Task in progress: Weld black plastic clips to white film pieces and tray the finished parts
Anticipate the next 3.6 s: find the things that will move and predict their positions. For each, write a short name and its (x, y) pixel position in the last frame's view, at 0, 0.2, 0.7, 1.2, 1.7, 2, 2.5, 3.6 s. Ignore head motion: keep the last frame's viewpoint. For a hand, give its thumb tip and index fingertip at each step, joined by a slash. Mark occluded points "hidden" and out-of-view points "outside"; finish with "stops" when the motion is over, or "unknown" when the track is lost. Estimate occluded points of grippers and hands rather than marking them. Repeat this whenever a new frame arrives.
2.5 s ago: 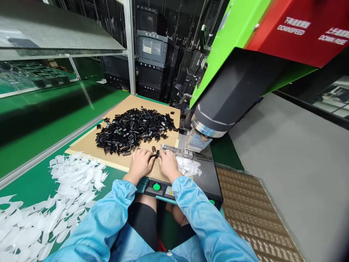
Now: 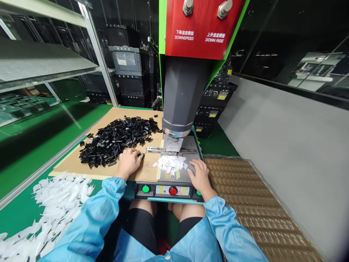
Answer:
black plastic clip: hidden hidden hidden (171, 150) (171, 150) (170, 149) (168, 170) (165, 184)
black plastic clip: hidden hidden hidden (176, 150) (176, 150) (177, 149) (176, 170) (178, 183)
left hand: (141, 155)/(140, 154) (144, 158)/(143, 159) (135, 156)/(140, 154) (135, 157)/(142, 152) (163, 153)/(163, 147) (173, 151)/(173, 148) (170, 175)/(168, 169) (165, 182)/(169, 176)
right hand: (190, 170)/(190, 164) (189, 167)/(188, 163) (190, 168)/(188, 166) (190, 169)/(188, 166) (176, 153)/(179, 147) (174, 151)/(176, 147) (174, 174)/(175, 167) (179, 182)/(177, 175)

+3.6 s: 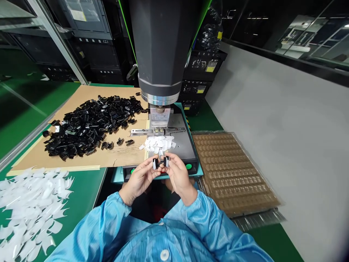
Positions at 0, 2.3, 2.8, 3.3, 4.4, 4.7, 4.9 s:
black plastic clip: (155, 164) (198, 138) stops
black plastic clip: (166, 162) (204, 136) (202, 137) hidden (201, 137) stops
white film piece: hidden hidden hidden hidden (176, 136) (164, 130) (162, 130)
right hand: (168, 160)/(166, 154) (204, 139)/(205, 136) (201, 138)/(202, 136) (194, 137)/(191, 136) (178, 137)/(176, 138) (166, 131)/(164, 130) (163, 135)/(161, 129)

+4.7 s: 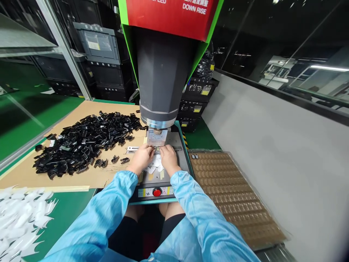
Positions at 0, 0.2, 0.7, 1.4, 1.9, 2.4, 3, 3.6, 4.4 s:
black plastic clip: (115, 159) (115, 159) (115, 159) (122, 154) (153, 149) stops
black plastic clip: (125, 160) (125, 160) (125, 160) (146, 155) (157, 149) stops
left hand: (154, 150)/(154, 151) (155, 153)/(154, 150) (144, 156)/(144, 152) (121, 158)/(122, 156) (155, 150)/(154, 149) (137, 171)/(137, 156) (134, 174)/(135, 165) (147, 155)/(147, 156) (146, 169)/(146, 166)
right hand: (161, 150)/(159, 149) (158, 154)/(157, 147) (157, 155)/(156, 148) (144, 158)/(142, 155) (158, 152)/(158, 147) (175, 172)/(172, 160) (182, 176)/(179, 169) (172, 166)/(171, 163) (166, 168)/(165, 159)

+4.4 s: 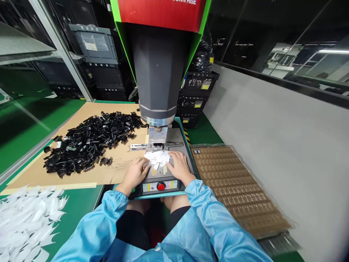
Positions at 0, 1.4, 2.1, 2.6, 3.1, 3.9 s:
black plastic clip: (155, 146) (155, 175) (156, 184) (152, 185) stops
black plastic clip: (160, 146) (161, 172) (161, 183) stops
left hand: (150, 165)/(150, 162) (156, 180)/(154, 173) (158, 189)/(156, 181) (151, 183)/(154, 180) (151, 184)/(155, 178) (152, 184)/(157, 178)
right hand: (169, 163)/(168, 155) (159, 178)/(160, 169) (158, 187)/(161, 179) (165, 182)/(163, 175) stops

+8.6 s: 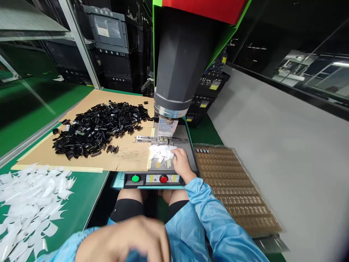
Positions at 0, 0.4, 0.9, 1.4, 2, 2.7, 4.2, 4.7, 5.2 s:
black plastic clip: (110, 148) (110, 148) (110, 148) (110, 148) (110, 148) (109, 148) (154, 140) (164, 139) (164, 140)
black plastic clip: (116, 149) (116, 149) (116, 149) (116, 149) (116, 149) (116, 149) (167, 139) stops
white film piece: hidden hidden (167, 152) (163, 148) (162, 139) hidden (160, 138) hidden hidden
white film piece: hidden hidden (172, 152) (169, 150) (166, 139) (164, 138) (164, 138) hidden hidden
right hand: (176, 159)/(171, 152) (174, 156)/(169, 153) (174, 155)/(171, 155) (170, 154)/(169, 153) (169, 144)/(165, 139) (144, 150)/(141, 143) (168, 143)/(166, 138) (170, 146)/(166, 138) (190, 174)/(188, 160)

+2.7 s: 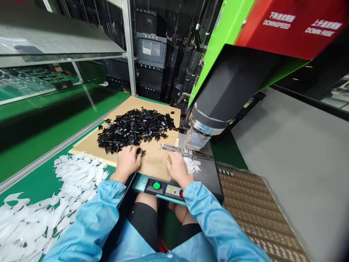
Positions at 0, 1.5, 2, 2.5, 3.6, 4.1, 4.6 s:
black plastic clip: (139, 151) (182, 152) (191, 153) (192, 155) (192, 155) (192, 155) (194, 163)
black plastic clip: (143, 153) (194, 154) (195, 154) (198, 157) stops
left hand: (142, 153)/(140, 147) (178, 155)/(178, 153) (188, 158)/(188, 152) (159, 183)/(166, 167) (185, 175)/(180, 159) (183, 156)/(182, 148) unknown
right hand: (169, 160)/(167, 153) (193, 158)/(191, 152) (194, 161)/(191, 152) (214, 198)/(212, 181) (190, 175)/(196, 164) (197, 161)/(199, 153) (191, 154)/(193, 150)

